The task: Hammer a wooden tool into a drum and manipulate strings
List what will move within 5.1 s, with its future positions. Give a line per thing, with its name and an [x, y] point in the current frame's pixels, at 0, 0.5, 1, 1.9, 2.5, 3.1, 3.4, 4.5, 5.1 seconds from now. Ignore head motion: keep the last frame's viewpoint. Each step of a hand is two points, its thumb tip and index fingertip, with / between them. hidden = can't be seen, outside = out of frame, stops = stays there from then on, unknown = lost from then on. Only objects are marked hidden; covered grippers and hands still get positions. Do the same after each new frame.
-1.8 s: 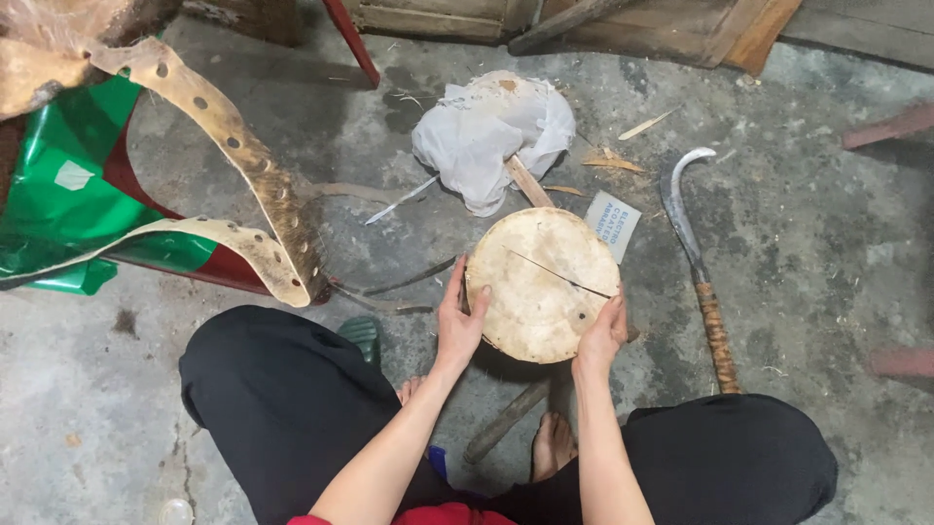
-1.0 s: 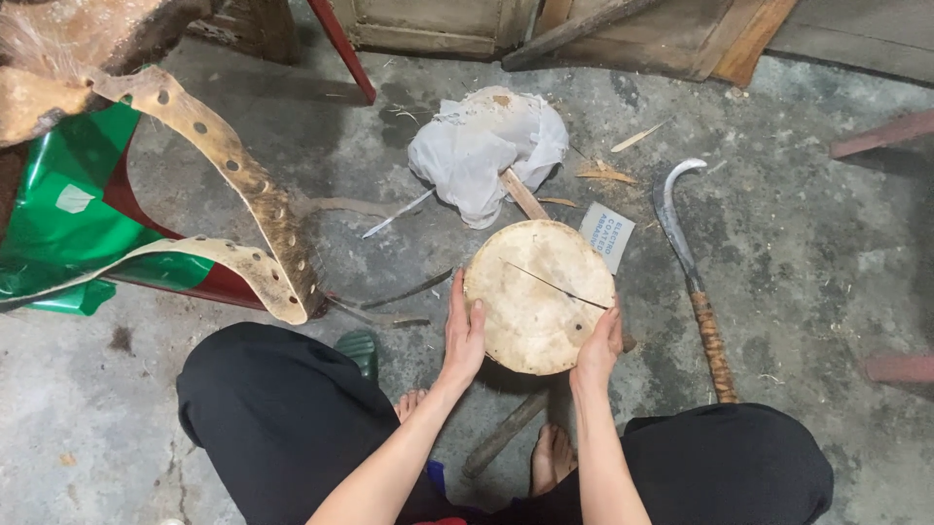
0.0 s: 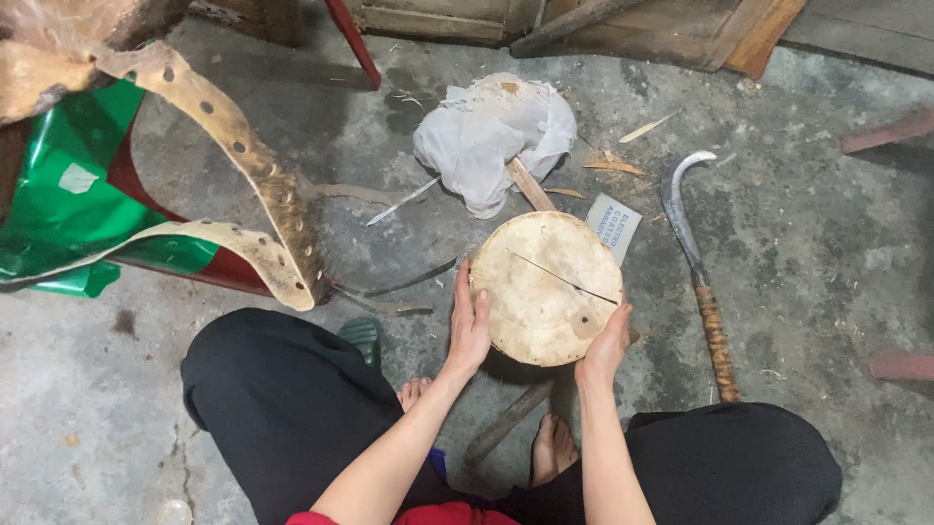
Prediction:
claw hammer with wooden handle: [525, 404] [525, 404] [525, 404] [525, 404] [535, 398] [612, 381] [719, 381] [519, 377] [517, 379]
right hand: [629, 311]/[616, 300] [587, 298]/[592, 283] [472, 293]/[470, 281] [523, 282]/[520, 271] [571, 362]/[587, 358] [667, 340]/[656, 349] [730, 343]/[739, 331] [485, 350]/[483, 335] [484, 355]/[485, 333]

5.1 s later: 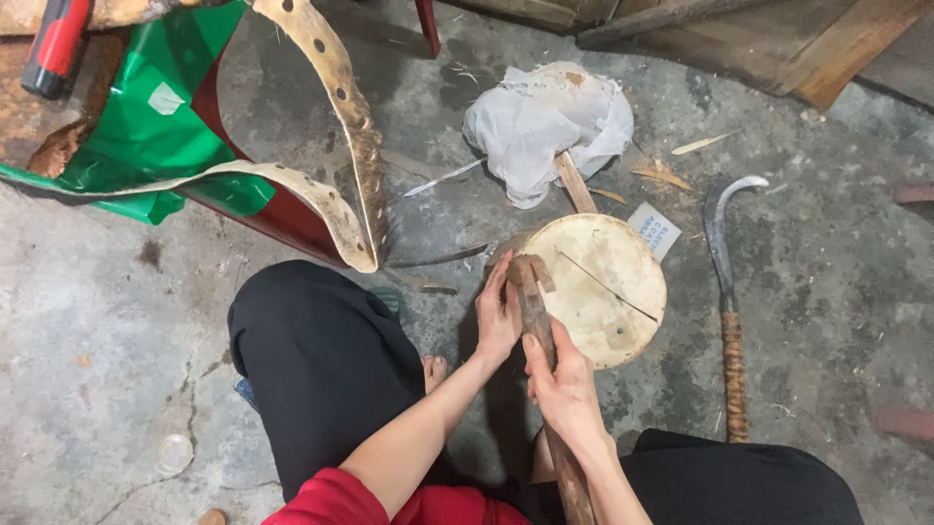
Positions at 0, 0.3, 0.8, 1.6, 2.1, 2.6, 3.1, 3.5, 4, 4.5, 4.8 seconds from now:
claw hammer with wooden handle: [549, 372] [560, 370] [558, 373] [561, 372] [618, 386] [665, 421] [613, 415] stops
left hand: [510, 281]/[510, 258] [514, 278]/[510, 253] [514, 279]/[510, 253] [515, 279]/[511, 255] [526, 281]/[512, 255] [529, 285]/[515, 257] [524, 284]/[512, 259] [524, 286]/[511, 257] [521, 282]/[521, 268] [519, 284]/[527, 278] [515, 285]/[524, 276]
right hand: [529, 343]/[529, 321] [541, 346]/[541, 316] [541, 346]/[543, 316] [541, 351]/[548, 314] [614, 339]/[610, 336] [681, 360]/[689, 357] [649, 335]/[669, 342] [650, 336]/[663, 338] stops

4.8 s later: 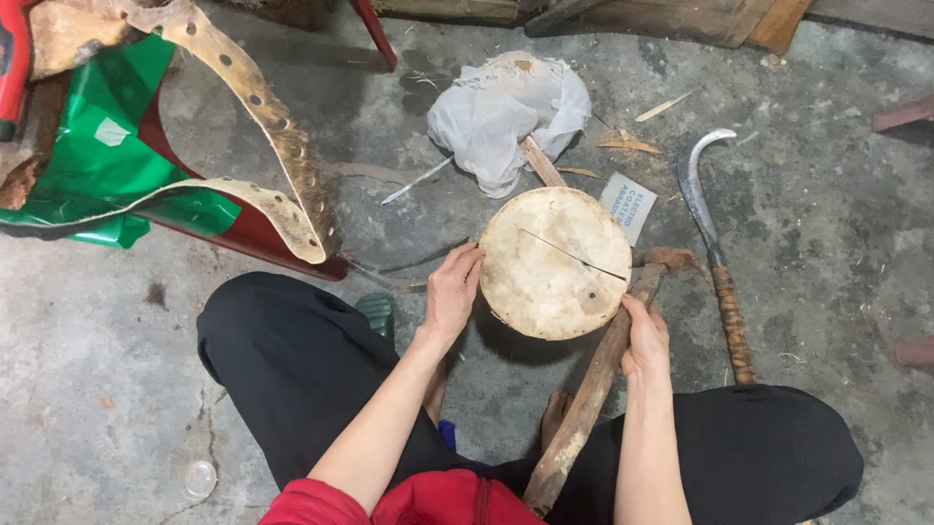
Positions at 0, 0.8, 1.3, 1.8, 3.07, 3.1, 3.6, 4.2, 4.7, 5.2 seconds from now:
claw hammer with wooden handle: [600, 376] [584, 355] [525, 371] [528, 370] [534, 366] [534, 365] [531, 356] [659, 366] [576, 358] [524, 369]
left hand: [478, 264]/[485, 254] [473, 266]/[475, 258] [482, 275]/[476, 260] [479, 275]/[475, 259] [479, 271]/[478, 266] [479, 271]/[478, 266] [478, 271]/[475, 265] [485, 271]/[473, 244] [489, 277]/[470, 240] [501, 283]/[473, 241]
right hand: [628, 301]/[636, 299] [547, 291]/[549, 287] [482, 333]/[493, 305] [487, 331]/[496, 301] [488, 326]/[500, 293] [489, 326]/[501, 291] [490, 325]/[504, 289] [661, 295]/[682, 286] [650, 310]/[664, 309] [492, 252]/[480, 254]

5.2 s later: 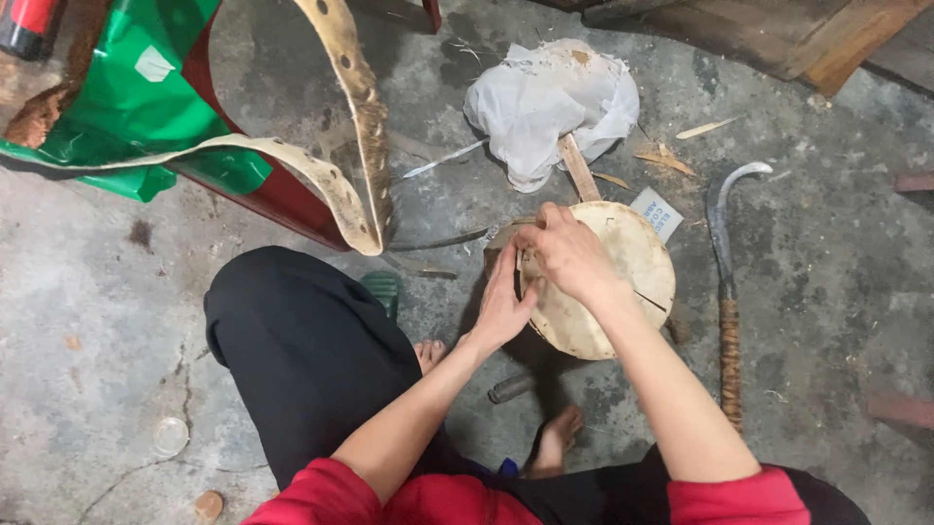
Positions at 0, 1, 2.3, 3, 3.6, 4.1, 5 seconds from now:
left hand: [541, 288]/[517, 239] [544, 284]/[526, 242] [533, 278]/[519, 255] [527, 284]/[521, 259] [524, 278]/[513, 255] [524, 273]/[519, 258] [523, 272]/[526, 244]

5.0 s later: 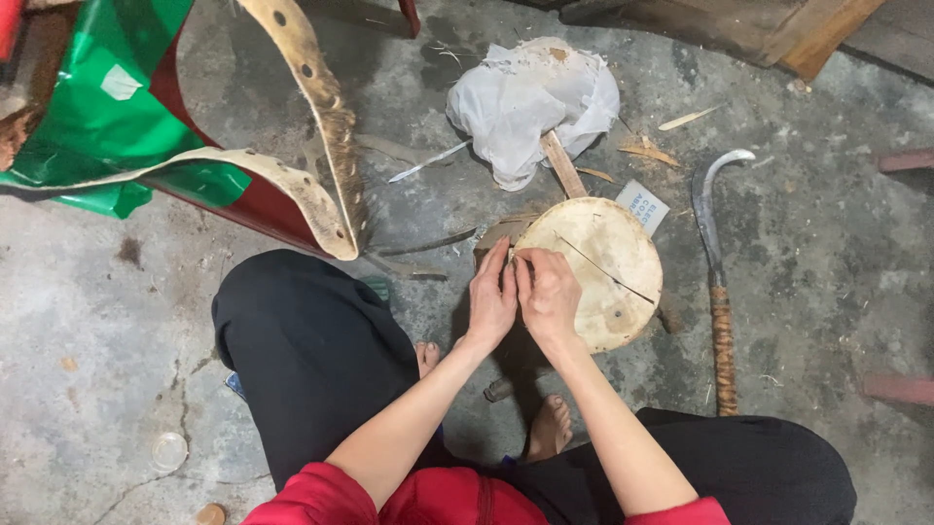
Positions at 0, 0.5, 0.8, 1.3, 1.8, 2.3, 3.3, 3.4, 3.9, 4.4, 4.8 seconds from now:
left hand: [508, 269]/[509, 241] [509, 269]/[509, 240] [512, 268]/[512, 254] [512, 276]/[515, 268] [506, 277]/[507, 271] [508, 276]/[506, 271] [517, 274]/[519, 270] stops
right hand: [518, 260]/[518, 260] [519, 263]/[518, 263] [518, 266]/[517, 266] [596, 274]/[594, 266] [666, 308]/[659, 297] [660, 299]/[655, 291] [565, 239]/[587, 201] [564, 239]/[586, 202] [583, 239]/[601, 198] [642, 296]/[643, 282] [523, 280]/[523, 277]

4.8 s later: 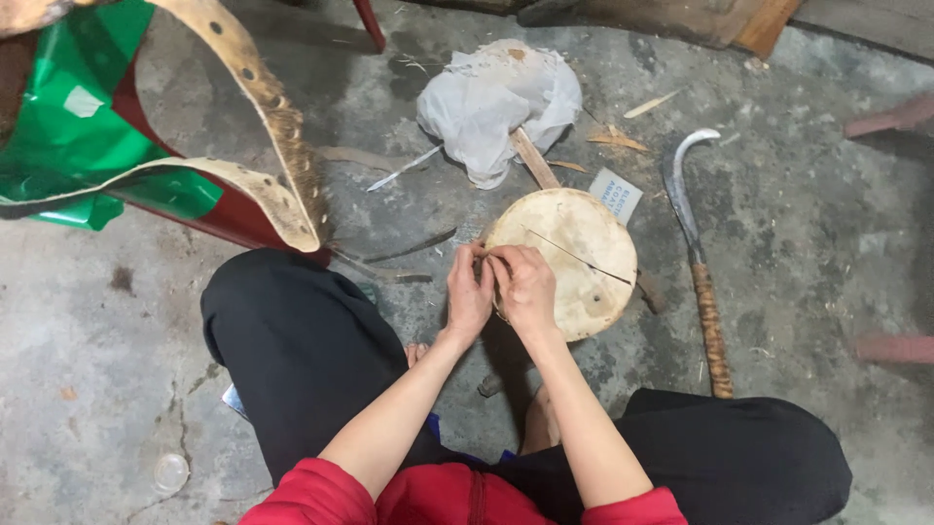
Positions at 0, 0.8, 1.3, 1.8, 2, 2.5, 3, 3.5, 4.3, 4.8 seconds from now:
right hand: [490, 259]/[489, 256] [493, 256]/[491, 257] [490, 256]/[489, 257] [492, 256]/[487, 255] [493, 254]/[488, 252] [490, 257]/[487, 257] [490, 254]/[488, 255] [491, 254]/[489, 252] [498, 244]/[495, 241] [499, 242]/[496, 241]

